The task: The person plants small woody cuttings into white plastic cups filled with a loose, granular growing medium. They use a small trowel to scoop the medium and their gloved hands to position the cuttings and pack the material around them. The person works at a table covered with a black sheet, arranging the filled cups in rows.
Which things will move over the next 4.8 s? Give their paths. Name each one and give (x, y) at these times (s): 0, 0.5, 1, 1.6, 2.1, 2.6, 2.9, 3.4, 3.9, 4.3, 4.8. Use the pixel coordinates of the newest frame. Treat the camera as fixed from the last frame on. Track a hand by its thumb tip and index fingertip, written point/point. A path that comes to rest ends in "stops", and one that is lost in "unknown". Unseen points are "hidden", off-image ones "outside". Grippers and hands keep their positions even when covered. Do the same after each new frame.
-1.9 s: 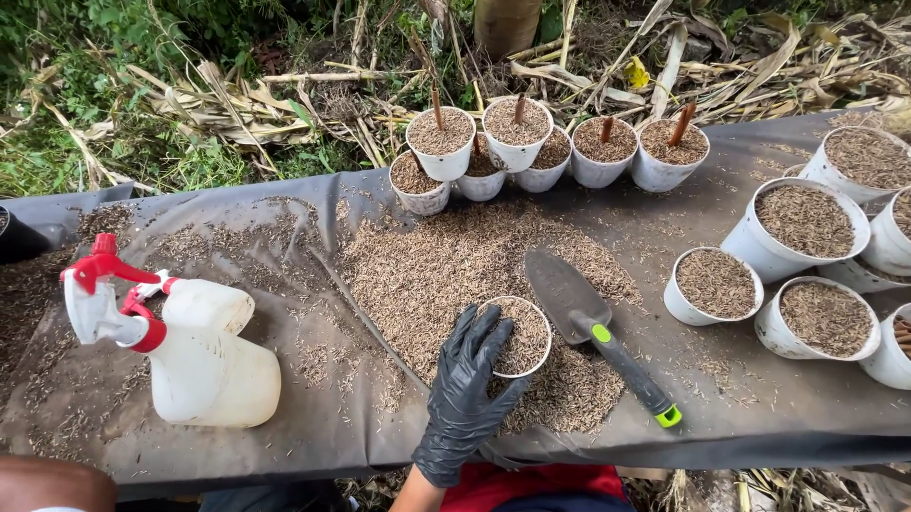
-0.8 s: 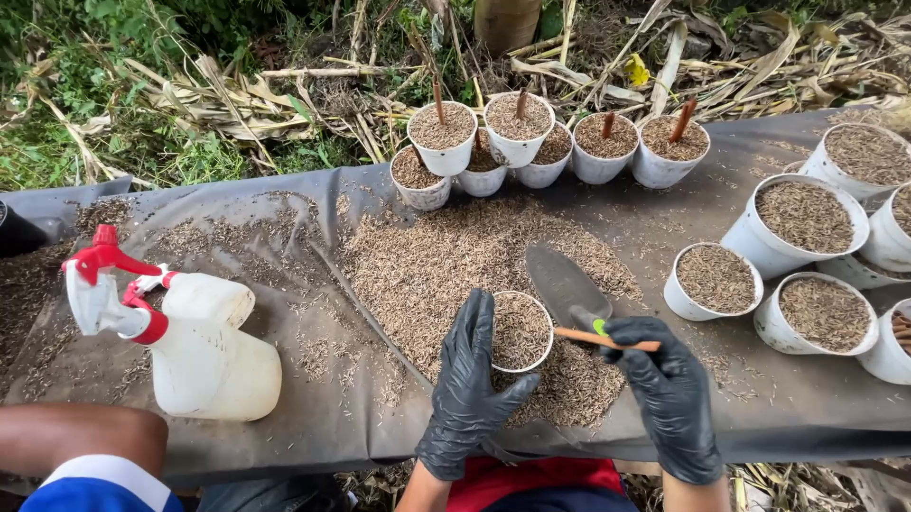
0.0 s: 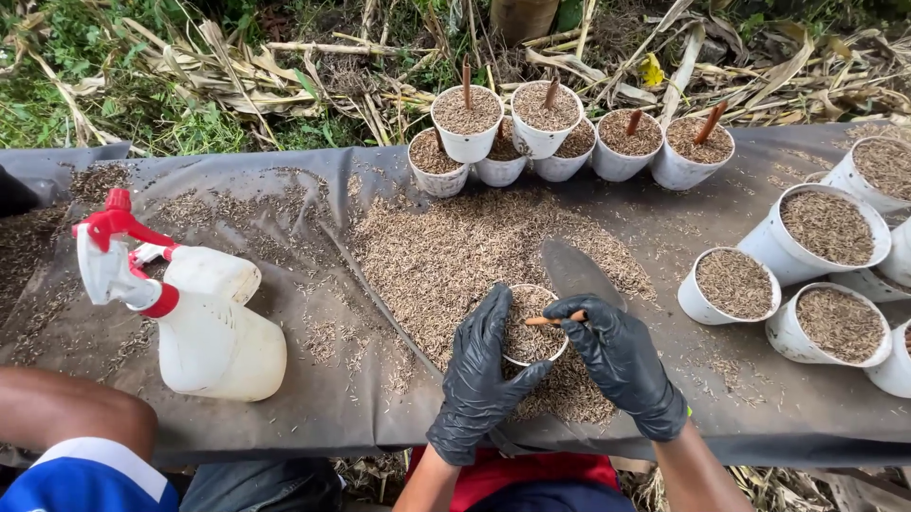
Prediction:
white plastic cup filled with granular medium: (530, 326) (532, 326) (529, 327) (532, 326) (537, 328) (538, 312) (535, 281) stops
reddish-brown woody cutting: (554, 319) (551, 316) (545, 315) (542, 306) (539, 303) (550, 292) (555, 269) (550, 261) (551, 256) (547, 263) (541, 266)
left hand: (549, 359)/(505, 292) (552, 360)/(505, 290) (550, 362)/(504, 293) (550, 361)/(504, 293) (554, 361)/(505, 293) (553, 345)/(509, 256) (556, 323)/(515, 219) (549, 315)/(521, 217) (546, 315)/(520, 220) (545, 318)/(517, 233) (545, 319)/(521, 229)
right hand: (570, 319)/(559, 305) (555, 316)/(547, 309) (544, 318)/(537, 313) (536, 311)/(536, 293) (531, 302)/(528, 295) (545, 298)/(540, 282) (553, 267)/(548, 260) (546, 257)/(545, 253) (539, 256)/(546, 252) (539, 267)/(537, 263) (532, 268)/(534, 263)

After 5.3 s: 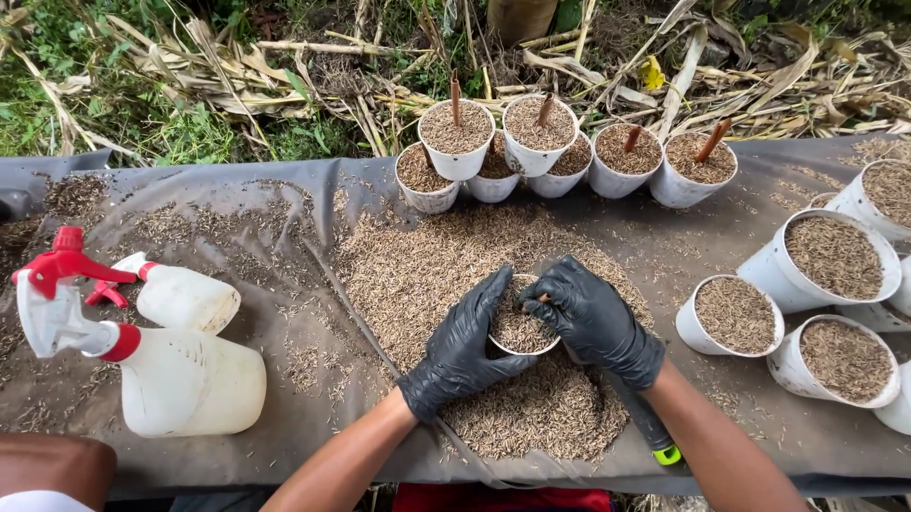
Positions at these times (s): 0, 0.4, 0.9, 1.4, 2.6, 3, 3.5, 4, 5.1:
reddish-brown woody cutting: (539, 300) (533, 306) (535, 317) (525, 316) hidden hidden hidden hidden (508, 291)
left hand: (538, 357)/(512, 262) (537, 355)/(510, 260) (539, 360)/(512, 263) (539, 361)/(511, 267) (542, 366)/(515, 277) (541, 362)/(514, 274) (544, 364)/(519, 277) (543, 363)/(524, 277) (526, 339)/(485, 257)
right hand: (524, 300)/(530, 298) (517, 308)/(530, 307) (510, 322)/(521, 319) (512, 323)/(514, 309) (518, 308)/(529, 302) (524, 310)/(528, 303) (518, 321)/(527, 312) (528, 315)/(532, 309) (536, 321)/(530, 250)

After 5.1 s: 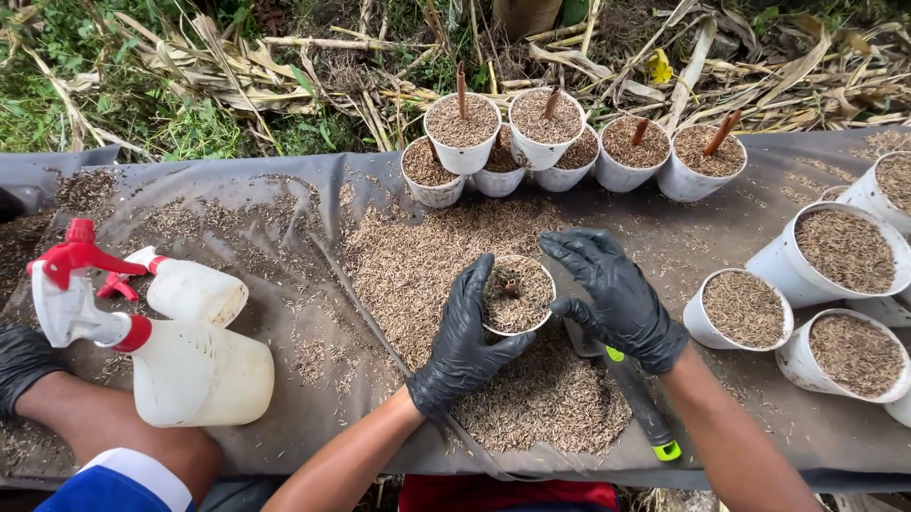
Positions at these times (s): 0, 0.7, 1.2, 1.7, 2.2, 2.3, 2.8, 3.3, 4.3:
white plastic cup filled with granular medium: (517, 296) (501, 284) (512, 295) (523, 307) (517, 294) stops
left hand: (531, 332)/(489, 250) (522, 315)/(475, 242) (531, 330)/(493, 250) (530, 343)/(511, 259) (519, 333)/(500, 254) (524, 333)/(496, 254) (527, 332)/(514, 268) (501, 325)/(502, 295) (518, 323)/(513, 274)
right hand: (541, 313)/(535, 243) (532, 323)/(518, 266) (554, 315)/(533, 284) (553, 298)/(539, 262) (524, 329)/(521, 252) (526, 328)/(522, 249) (529, 323)/(532, 275) (519, 337)/(527, 312) (522, 314)/(526, 284)

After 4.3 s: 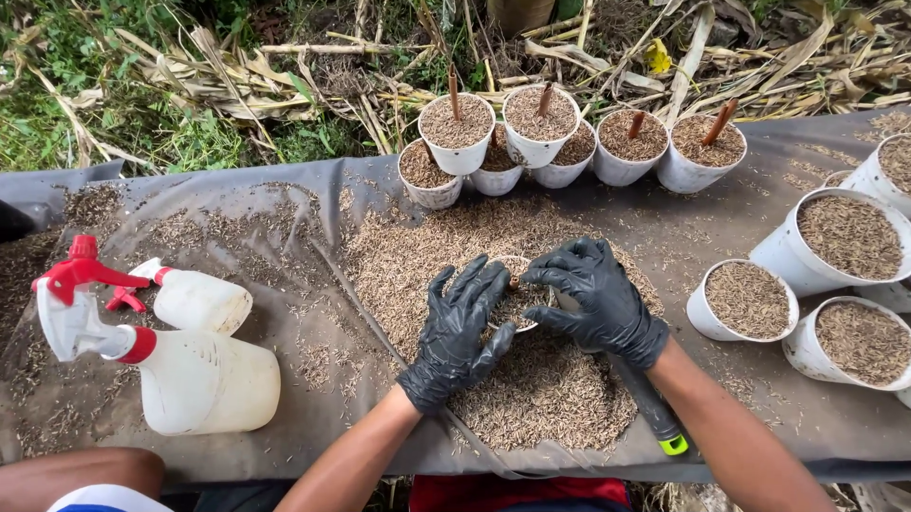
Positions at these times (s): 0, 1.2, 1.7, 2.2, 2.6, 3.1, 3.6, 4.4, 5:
left hand: (518, 322)/(512, 273) (523, 326)/(511, 259) (520, 320)/(507, 258) (518, 319)/(505, 261) (517, 335)/(510, 269) (518, 339)/(515, 267) (517, 329)/(513, 266) (508, 334)/(503, 281) (512, 338)/(516, 300)
right hand: (522, 312)/(525, 283) (518, 322)/(508, 270) (525, 318)/(511, 278) (528, 323)/(517, 272) (516, 320)/(518, 276) (517, 327)/(511, 273) (522, 330)/(510, 280) (546, 317)/(538, 291) (522, 318)/(523, 303)

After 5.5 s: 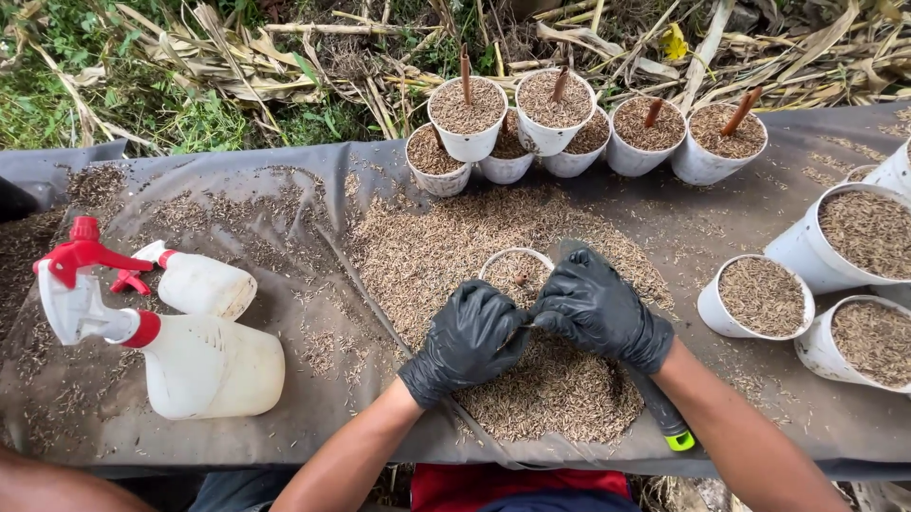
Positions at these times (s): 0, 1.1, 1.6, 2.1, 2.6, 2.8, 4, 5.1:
left hand: (526, 326)/(526, 314) (529, 328)/(524, 314) (528, 325)/(525, 307) (529, 321)/(523, 278) (533, 324)/(526, 273) (532, 323)/(524, 271) (529, 329)/(499, 290) (525, 330)/(512, 311)
right hand: (535, 315)/(549, 312) (530, 328)/(544, 304) (519, 322)/(530, 300) (530, 309)/(530, 284) (524, 309)/(525, 265) (520, 315)/(517, 261) (524, 330)/(529, 292) (527, 339)/(537, 307)

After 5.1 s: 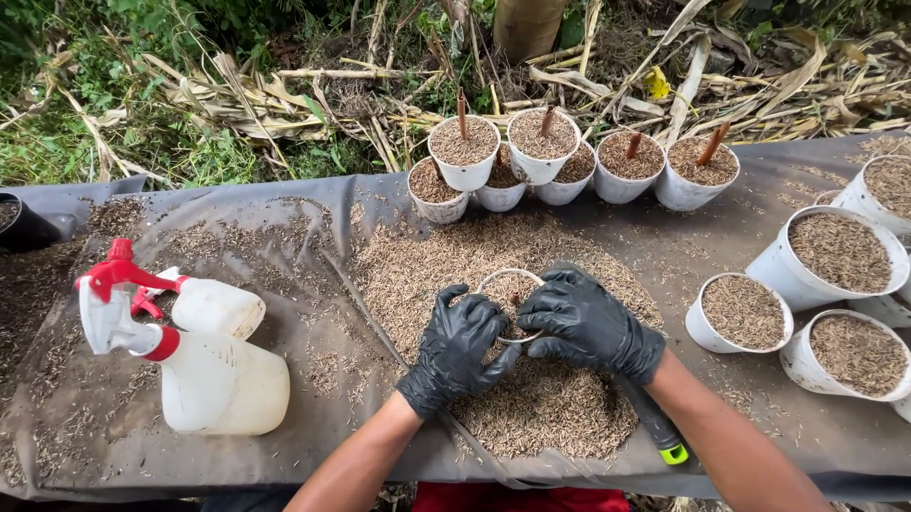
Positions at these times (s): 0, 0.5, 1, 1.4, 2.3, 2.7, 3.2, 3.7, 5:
left hand: (520, 345)/(507, 327) (515, 340)/(506, 334) (516, 337)/(508, 331) (512, 331)/(510, 315) (515, 336)/(518, 314) (510, 332)/(508, 289) (515, 328)/(511, 271) (520, 334)/(517, 279) (512, 329)/(502, 274)
right hand: (522, 353)/(531, 323) (518, 350)/(527, 321) (515, 348)/(531, 330) (518, 345)/(534, 323) (520, 340)/(524, 307) (521, 339)/(525, 300) (513, 349)/(516, 283) (513, 339)/(514, 272) (520, 350)/(509, 282)

